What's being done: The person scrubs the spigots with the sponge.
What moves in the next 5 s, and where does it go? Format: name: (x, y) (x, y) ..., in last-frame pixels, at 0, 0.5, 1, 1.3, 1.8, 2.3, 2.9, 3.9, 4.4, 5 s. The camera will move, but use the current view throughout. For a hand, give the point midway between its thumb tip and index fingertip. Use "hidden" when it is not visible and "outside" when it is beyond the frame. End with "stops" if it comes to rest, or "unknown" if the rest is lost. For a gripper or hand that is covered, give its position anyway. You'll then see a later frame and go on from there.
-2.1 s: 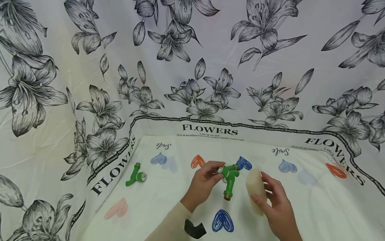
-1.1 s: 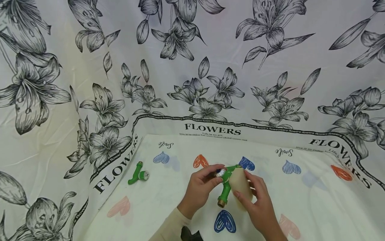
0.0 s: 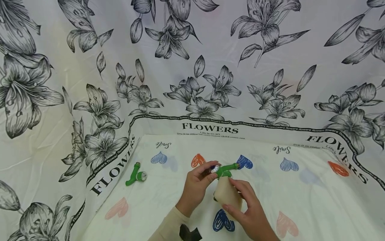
beige sponge: (227, 193) (235, 187) (236, 187) (224, 198) (224, 196) (234, 188) (227, 196) (231, 191) (243, 182) (237, 188)
green spigot with brass end: (221, 174) (222, 184) (223, 185) (219, 176) (218, 175) (221, 186) (219, 176) (219, 181) (226, 184) (223, 183)
left hand: (214, 169) (216, 172) (216, 174) (211, 170) (210, 171) (213, 174) (212, 172) (212, 178) stops
right hand: (221, 191) (229, 183) (229, 184) (218, 194) (217, 194) (227, 184) (220, 193) (228, 189) (239, 181) (232, 185)

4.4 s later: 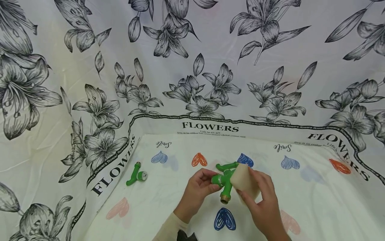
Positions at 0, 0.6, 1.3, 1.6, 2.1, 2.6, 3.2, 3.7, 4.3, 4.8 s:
beige sponge: (244, 181) (238, 187) (230, 192) (237, 186) (243, 182) (232, 192) (225, 194) (233, 185) (238, 184) (225, 194)
green spigot with brass end: (226, 183) (223, 182) (217, 179) (223, 183) (227, 185) (220, 181) (220, 187) (220, 191) (225, 190) (213, 187)
left hand: (215, 181) (213, 179) (210, 178) (214, 181) (215, 183) (211, 180) (217, 187) (221, 192) (224, 193) (217, 187)
right hand: (240, 180) (233, 184) (225, 190) (232, 185) (239, 180) (228, 188) (221, 193) (227, 184) (234, 180) (221, 191)

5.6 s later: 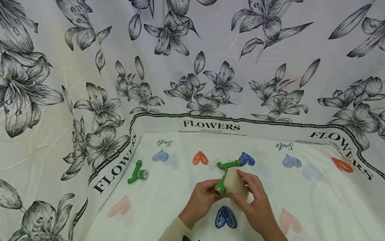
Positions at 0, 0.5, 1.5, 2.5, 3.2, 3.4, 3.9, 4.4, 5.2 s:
beige sponge: (235, 185) (240, 182) (226, 191) (235, 188) (226, 192) (227, 192) (233, 189) (226, 192) (233, 188)
green spigot with brass end: (221, 187) (224, 188) (213, 180) (219, 178) (214, 171) (215, 172) (219, 175) (216, 172) (222, 176)
left hand: (223, 189) (225, 192) (219, 183) (219, 183) (215, 180) (216, 180) (219, 182) (214, 180) (220, 185)
right hand: (229, 182) (234, 179) (223, 189) (229, 182) (222, 189) (222, 187) (227, 183) (221, 189) (228, 183)

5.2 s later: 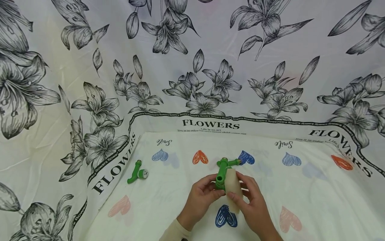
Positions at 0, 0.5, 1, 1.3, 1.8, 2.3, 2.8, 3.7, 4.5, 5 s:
beige sponge: (233, 187) (226, 192) (229, 190) (233, 191) (229, 192) (231, 193) (233, 195) (234, 188) stops
green spigot with brass end: (221, 175) (217, 172) (218, 174) (221, 178) (218, 174) (219, 177) (219, 182) (211, 182) (212, 186) (212, 186)
left hand: (220, 184) (216, 181) (217, 182) (219, 185) (215, 181) (211, 175) (214, 184) (212, 185) (215, 188) (215, 188)
right hand: (228, 182) (222, 190) (223, 187) (227, 185) (223, 189) (225, 188) (226, 188) (229, 184) (231, 181) (228, 182)

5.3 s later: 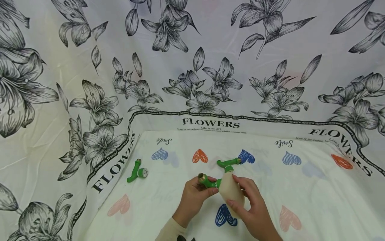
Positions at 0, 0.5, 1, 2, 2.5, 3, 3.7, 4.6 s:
green spigot with brass end: (210, 183) (211, 184) (211, 186) (210, 186) (210, 186) (212, 188) (190, 181) (143, 190)
left hand: (214, 186) (215, 187) (215, 189) (214, 188) (214, 189) (215, 191) (189, 181) (137, 186)

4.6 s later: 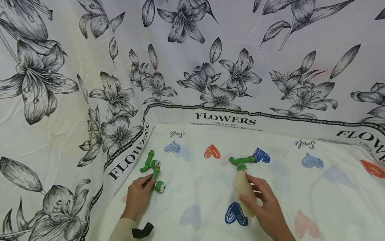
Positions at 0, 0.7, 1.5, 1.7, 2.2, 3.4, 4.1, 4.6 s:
beige sponge: (245, 191) (249, 190) (277, 198) (278, 199) (275, 199) (253, 189) (253, 187) (256, 187)
green spigot with brass end: (241, 162) (241, 162) (241, 162) (241, 162) (244, 162) (238, 171) (238, 183) (239, 183)
left hand: (149, 178) (157, 165) (233, 157) (238, 160) (241, 165) (229, 160) (235, 170) (234, 169)
right hand: (240, 185) (244, 185) (273, 190) (275, 191) (272, 192) (246, 184) (248, 183) (249, 182)

